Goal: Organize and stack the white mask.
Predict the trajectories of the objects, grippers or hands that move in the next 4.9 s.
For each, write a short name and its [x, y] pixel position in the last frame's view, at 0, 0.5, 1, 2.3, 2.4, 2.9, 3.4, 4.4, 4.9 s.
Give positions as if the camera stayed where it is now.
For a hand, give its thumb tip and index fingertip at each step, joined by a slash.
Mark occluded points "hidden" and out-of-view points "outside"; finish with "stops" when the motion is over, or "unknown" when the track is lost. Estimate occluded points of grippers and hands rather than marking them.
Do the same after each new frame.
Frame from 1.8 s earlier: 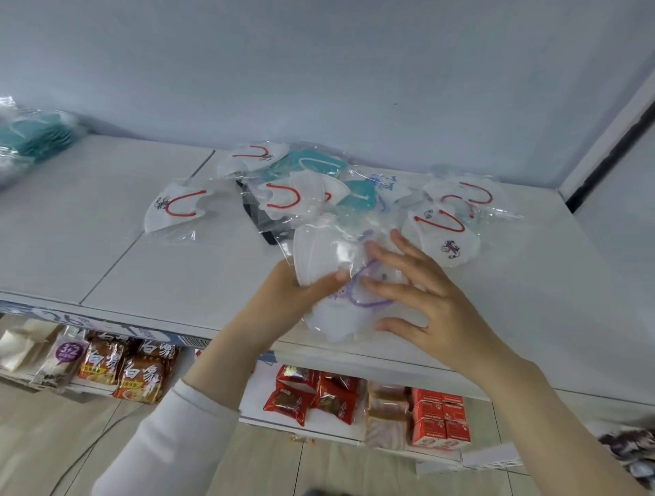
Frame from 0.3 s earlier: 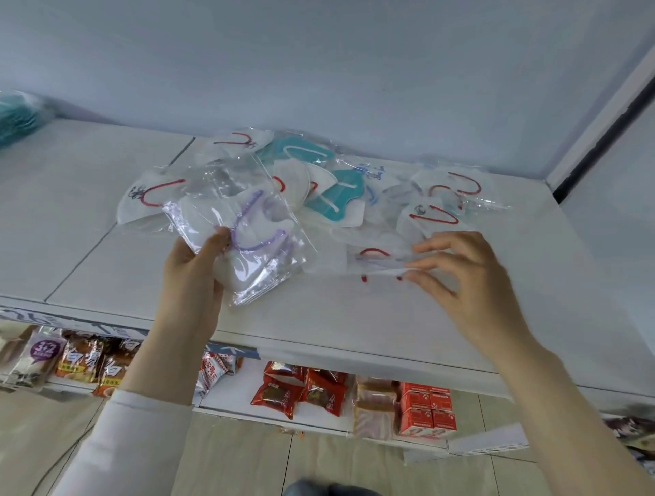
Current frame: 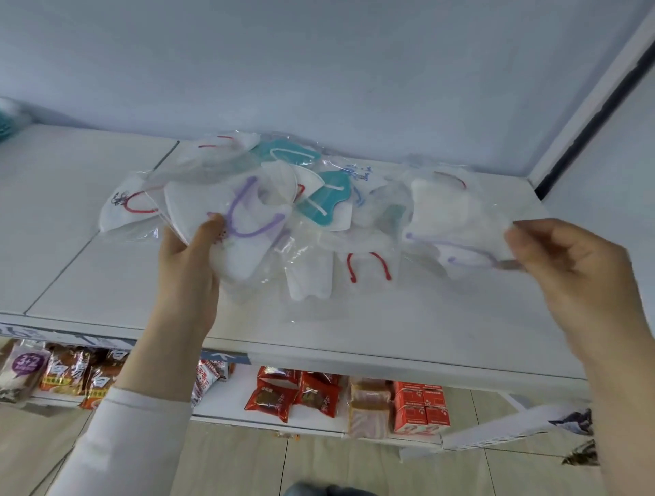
stack of white masks with purple loops: [227, 223] [301, 231] [310, 258] outside outside outside outside outside outside
white mask with purple loops: [452, 225] [319, 230] hidden hidden hidden hidden hidden hidden hidden
left hand: [219, 218]/[214, 201] [308, 209]/[307, 209] [306, 249]/[290, 217] outside outside outside outside outside outside
right hand: [500, 229]/[494, 233] [339, 260]/[318, 264] [324, 276]/[334, 256] outside outside outside outside outside outside

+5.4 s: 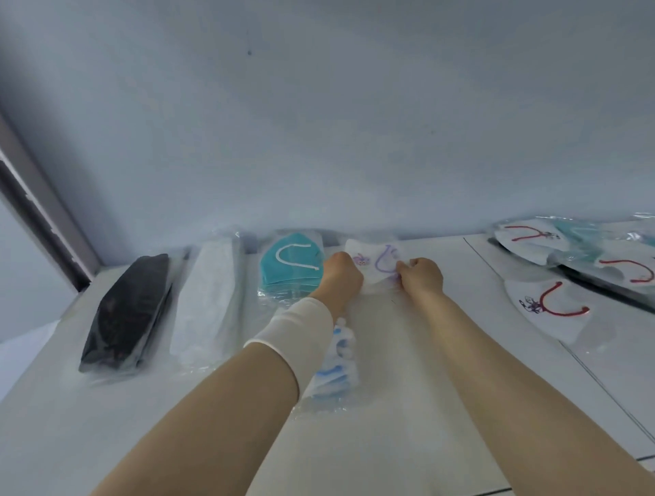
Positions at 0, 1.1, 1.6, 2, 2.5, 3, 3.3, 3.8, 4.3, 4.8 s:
left hand: [353, 269]/[341, 267] outside outside/[650, 271] outside outside outside outside outside outside outside
right hand: [402, 263]/[409, 274] outside outside outside outside outside outside outside outside outside

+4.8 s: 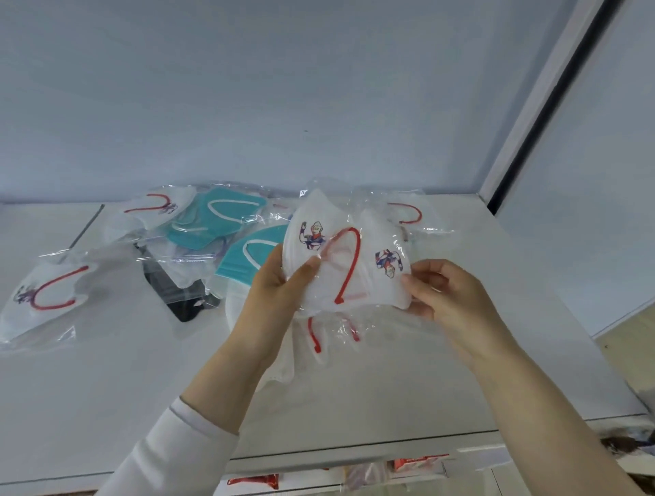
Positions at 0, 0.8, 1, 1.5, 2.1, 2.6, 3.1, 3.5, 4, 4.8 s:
stack of white masks with red loops: [315, 245] [253, 250] [270, 248] [319, 259] [296, 231] [314, 219] [337, 215] [256, 215] [254, 210] [251, 205]
white mask with red loops: [400, 285] [393, 281] [419, 284] [334, 254] hidden hidden hidden hidden hidden hidden
white mask with red loops: [399, 213] [399, 213] [399, 213] [399, 213] [399, 213] [468, 187] [368, 209] hidden hidden hidden
white mask with red loops: [380, 235] [380, 235] [380, 235] [380, 235] [380, 235] [380, 235] [380, 235] [380, 235] [380, 235] [378, 250]
left hand: [313, 256]/[316, 242] [243, 248]/[244, 234] [258, 246]/[257, 233] [296, 238]/[320, 235] [282, 228]/[285, 215] [300, 217]/[299, 206] [341, 226]/[327, 206] [255, 221]/[244, 203] [246, 216]/[235, 199] [246, 209]/[230, 193]
right hand: [400, 276]/[405, 263] [390, 326]/[396, 267] [416, 296]/[410, 285] [343, 336]/[339, 258] [415, 242]/[425, 219] [488, 199]/[481, 204] [374, 238]/[404, 238] [388, 273]/[402, 221] [388, 289]/[387, 238] [388, 270]/[386, 257]

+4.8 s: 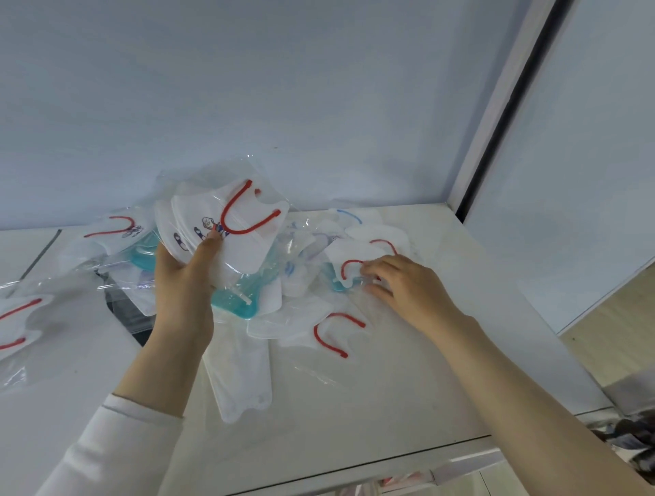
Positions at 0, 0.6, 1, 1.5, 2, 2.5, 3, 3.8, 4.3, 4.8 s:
stack of white masks with red loops: [220, 225] [307, 247] [300, 249] [226, 236] [327, 244] [177, 313] [116, 356] [131, 395] outside outside
white mask with red loops: [353, 263] [385, 241] [315, 245] hidden hidden hidden hidden hidden hidden hidden
white mask with red loops: [387, 243] [390, 244] [392, 244] [394, 244] [389, 258] hidden hidden hidden hidden hidden
white mask with red loops: [319, 327] [319, 327] [319, 327] [319, 327] [319, 327] [321, 344] [395, 345] [82, 419] hidden hidden
white mask with red loops: [18, 325] [18, 325] [18, 325] [18, 325] [18, 325] [18, 325] [18, 325] [18, 325] [29, 322] [28, 342]
left hand: [215, 229]/[197, 213] [316, 251]/[301, 229] [305, 254]/[289, 235] [229, 240]/[220, 222] [338, 255]/[330, 234] [171, 315]/[161, 291] [119, 365]/[98, 336] [123, 413]/[115, 367] outside outside
right hand: [364, 283]/[362, 269] [401, 248]/[402, 245] [332, 251]/[358, 227] [405, 240]/[399, 238] [406, 249]/[406, 244] [325, 378]/[326, 333] [424, 298]/[426, 290] [179, 324]/[196, 306] outside outside

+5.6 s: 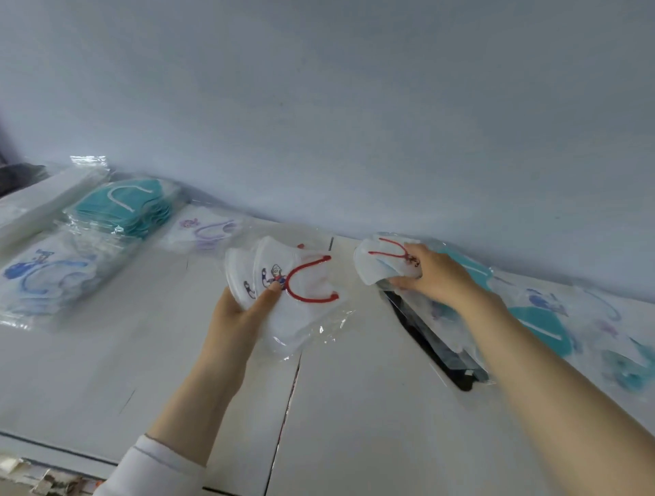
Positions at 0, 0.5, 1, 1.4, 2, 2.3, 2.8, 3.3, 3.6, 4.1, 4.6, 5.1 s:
stack of white masks with red loops: [285, 286] [257, 264] [217, 284] [263, 306] [383, 381] [393, 406] outside outside outside outside outside [147, 287]
white mask with red loops: [387, 258] [364, 332] [360, 344] [378, 319] [391, 390] hidden hidden hidden hidden hidden hidden hidden
left hand: [276, 282]/[281, 273] [253, 265]/[250, 252] [212, 283]/[209, 268] [255, 319]/[252, 287] [372, 392]/[341, 326] [381, 403]/[357, 370] outside outside outside outside outside [131, 271]/[133, 266]
right hand: [389, 281]/[402, 247] [348, 362]/[358, 358] [363, 357]/[332, 299] [394, 320]/[380, 287] [397, 392]/[433, 336] [393, 409]/[415, 359] outside/[121, 491] outside outside outside outside [161, 308]/[167, 312]

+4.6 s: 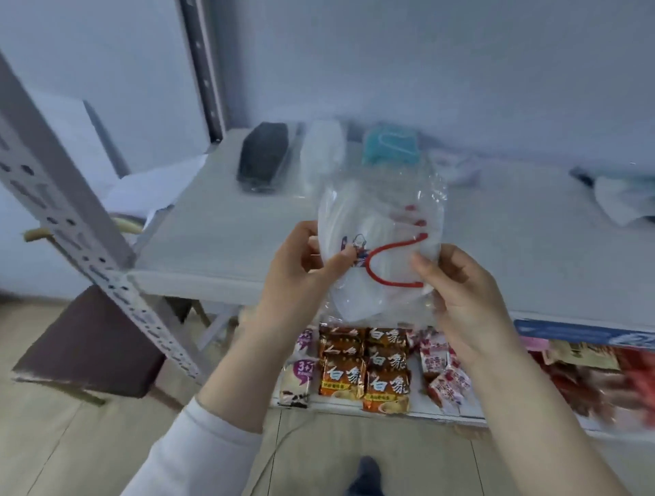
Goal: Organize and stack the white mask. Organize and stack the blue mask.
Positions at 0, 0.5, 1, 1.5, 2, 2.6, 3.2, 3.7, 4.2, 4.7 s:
stack of white masks with red loops: [379, 251] [513, 207] [482, 217] [461, 216] stops
teal mask with white loops: outside outside outside outside outside outside outside outside outside [647, 186]
left hand: [355, 248]/[346, 236] [510, 195]/[486, 194] [472, 199]/[441, 198] [610, 183]/[594, 163] outside outside outside/[647, 194] outside outside outside
right hand: [412, 259]/[414, 257] [523, 223]/[523, 227] [504, 222]/[512, 230] [640, 210]/[644, 203] outside outside outside outside outside outside

